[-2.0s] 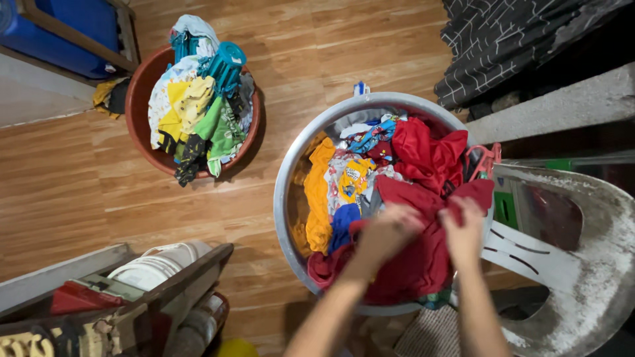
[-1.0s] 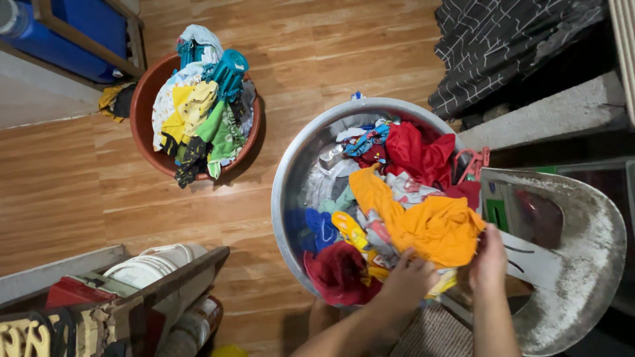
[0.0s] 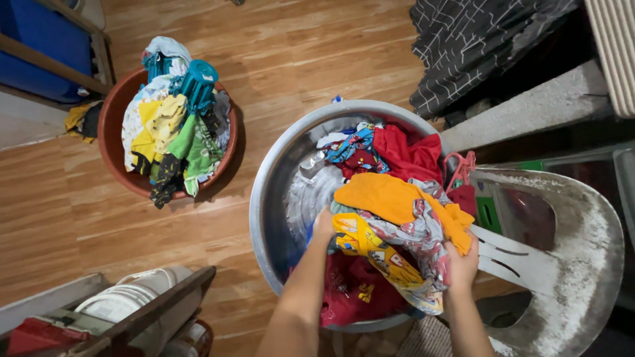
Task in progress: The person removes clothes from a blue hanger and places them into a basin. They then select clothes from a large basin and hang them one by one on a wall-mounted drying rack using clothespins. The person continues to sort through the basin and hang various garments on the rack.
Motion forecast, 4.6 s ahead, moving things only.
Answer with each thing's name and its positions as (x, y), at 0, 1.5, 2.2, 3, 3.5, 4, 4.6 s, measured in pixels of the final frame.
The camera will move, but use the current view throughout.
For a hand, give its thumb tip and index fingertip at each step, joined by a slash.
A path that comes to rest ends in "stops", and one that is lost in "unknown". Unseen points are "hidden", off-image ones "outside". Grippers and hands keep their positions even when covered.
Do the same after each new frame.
dark gray shorts: hidden (382, 276) outside outside outside outside outside
orange garment: (397, 201) (402, 265) stops
gray garment with red print: (419, 233) (380, 245) stops
yellow cartoon-print garment: (379, 256) hidden hidden hidden (367, 302) stops
left hand: (344, 214)/(327, 205) (367, 307)/(368, 284) outside outside outside outside unknown
right hand: (445, 242)/(461, 229) (406, 287)/(413, 280) outside outside unknown

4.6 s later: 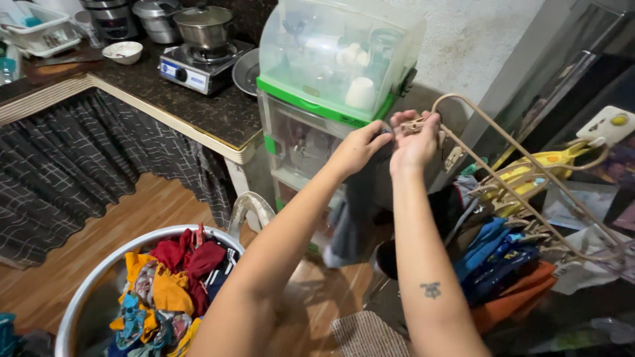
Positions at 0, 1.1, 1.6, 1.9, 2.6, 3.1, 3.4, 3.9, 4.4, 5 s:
dark gray shorts: (352, 203) (360, 177) stops
sage green shorts: outside outside outside outside outside outside outside outside (98, 331) (158, 246)
orange garment: (172, 291) (172, 291) (172, 291) (172, 291) (154, 290) (182, 266) (196, 259) (185, 255) (188, 270) (188, 270)
light blue cartoon-print garment: (130, 319) (130, 319) (130, 319) (130, 319) (108, 319) (108, 325) (91, 326) (117, 291) stops
left hand: (390, 135)/(383, 130) (365, 187)/(357, 168) (173, 332)/(142, 340) (177, 332)/(156, 329) (160, 341)/(160, 340) (136, 348)/(127, 341) (98, 353)/(95, 343) (140, 322)/(134, 316) (175, 329)/(170, 320) (168, 255)/(175, 236)
right hand: (438, 117)/(424, 112) (412, 177)/(436, 167) (303, 268)/(303, 257) (258, 289)/(253, 288) (183, 312)/(189, 293) (216, 246)/(218, 244) (237, 235)/(240, 232) (224, 260)/(224, 253) (180, 331)/(176, 317) (275, 239)/(246, 241)

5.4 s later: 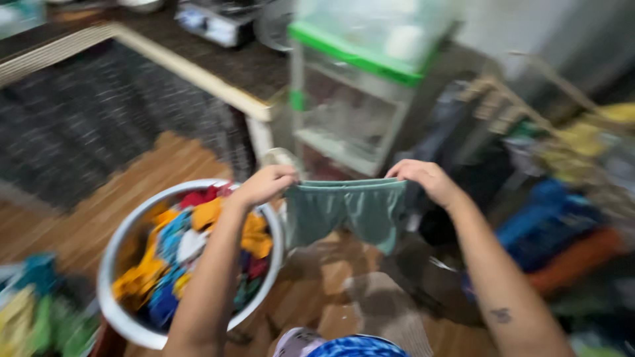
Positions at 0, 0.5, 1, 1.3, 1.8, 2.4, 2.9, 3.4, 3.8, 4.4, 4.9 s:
sage green shorts: (345, 210) (383, 220) (419, 204) (370, 195) (396, 186) (403, 196) (441, 155) stops
royal blue shorts: (162, 309) (162, 309) (162, 309) (162, 309) (162, 309) (162, 309) (162, 309) (179, 303) (186, 299) (156, 266) (195, 208)
tan clip hanger: (556, 119) (556, 119) (556, 119) (556, 119) (590, 130) (571, 130) hidden hidden hidden hidden hidden
left hand: (293, 185)/(294, 186) (384, 198)/(384, 180) (356, 172)/(364, 168) (411, 146)/(400, 145) (439, 120)/(427, 115) (468, 105)/(460, 104) (338, 188)/(334, 178) (194, 311)/(183, 313) (195, 308)/(188, 311) (176, 242)/(176, 230) (194, 205)/(184, 188)
right hand: (401, 179)/(398, 182) (396, 187)/(393, 183) (474, 177)/(472, 176) (442, 125)/(463, 113) (491, 96)/(470, 95) (481, 107)/(467, 106) (395, 176)/(420, 162) (276, 236)/(271, 235) (261, 257)/(255, 259) (193, 258)/(192, 250) (255, 209)/(257, 205)

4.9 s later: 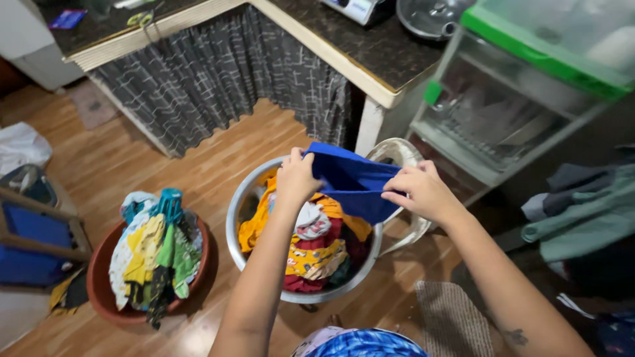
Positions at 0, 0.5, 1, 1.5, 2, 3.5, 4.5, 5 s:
royal blue shorts: (352, 185) (493, 254) (604, 211) (570, 240) (604, 225) outside outside hidden
left hand: (319, 178)/(313, 160) (426, 177)/(425, 187) (454, 189)/(462, 178) (484, 231)/(480, 217) (450, 192)/(451, 191) outside (594, 198)/(589, 177) (317, 269)/(315, 267)
right hand: (385, 198)/(386, 194) (479, 189)/(482, 195) (550, 221)/(566, 215) (518, 190)/(515, 189) (610, 205)/(606, 203) outside (590, 205)/outside (371, 238)/(365, 228)

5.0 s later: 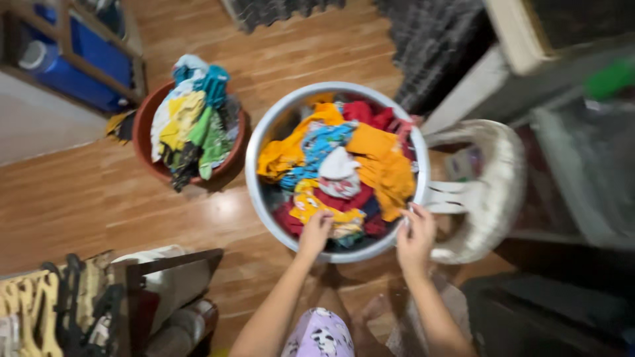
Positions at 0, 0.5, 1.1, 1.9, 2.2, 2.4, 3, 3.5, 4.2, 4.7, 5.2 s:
dark printed shorts: hidden hidden hidden (323, 163) (324, 153) (341, 166) (372, 183) (417, 191) (405, 139) (406, 193) (384, 201)
golden orange garment: (288, 149) (288, 149) (306, 98) (289, 138) stops
light blue cartoon-print garment: (319, 149) (320, 123) (282, 101) (328, 117) (328, 117) (328, 117) (328, 117) (328, 117) (328, 117) hidden hidden
gray garment with red print: (339, 175) (334, 150) (343, 160) (355, 121) (367, 127) (372, 134) (377, 123) stops
dark red garment: (349, 200) (349, 200) (349, 200) (349, 200) (349, 200) (349, 200) (349, 200) (359, 202) (298, 166) (277, 236) (277, 236)
teal dotted garment: hidden hidden hidden hidden hidden hidden (330, 157) (330, 157) (315, 137) (326, 198) (318, 253)
left hand: (332, 219)/(332, 215) (320, 162)/(311, 137) (264, 105)/(262, 94) (330, 170)/(321, 163) (335, 170)/(333, 168) (351, 194)/(351, 187) (384, 197)/(383, 191) (344, 207)/(338, 200) (304, 128)/(302, 140) (330, 182)/(332, 186) (368, 183)/(365, 173)
right hand: (403, 223)/(403, 210) (354, 166)/(356, 152) (388, 193)/(392, 193) (379, 147)/(385, 132) (415, 140)/(416, 138) (419, 156)/(422, 151) (391, 197)/(392, 186) (425, 190)/(425, 187) (421, 150)/(431, 145) (440, 203)/(460, 197) (458, 194)/(459, 195)

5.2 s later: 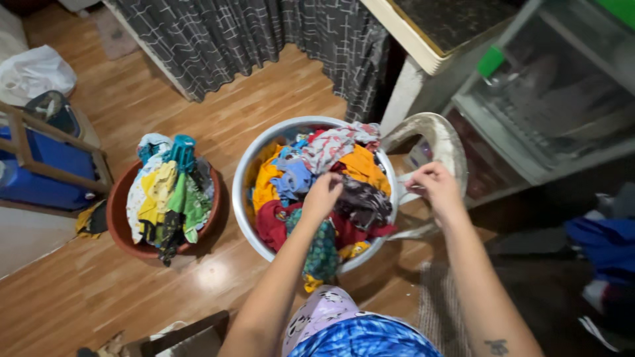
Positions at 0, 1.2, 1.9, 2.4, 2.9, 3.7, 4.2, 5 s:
dark printed shorts: (362, 203) (458, 179) (521, 322) (530, 258) (497, 304) (573, 276) (583, 290) outside
left hand: (344, 192)/(339, 185) (434, 170)/(438, 153) (565, 263)/(550, 256) (480, 231)/(475, 217) (484, 251)/(496, 234) (481, 238)/(477, 232) (610, 204)/(604, 199) outside
right hand: (418, 176)/(419, 177) (460, 219)/(477, 194) (564, 251)/(548, 251) outside (598, 307)/(603, 295) outside outside outside

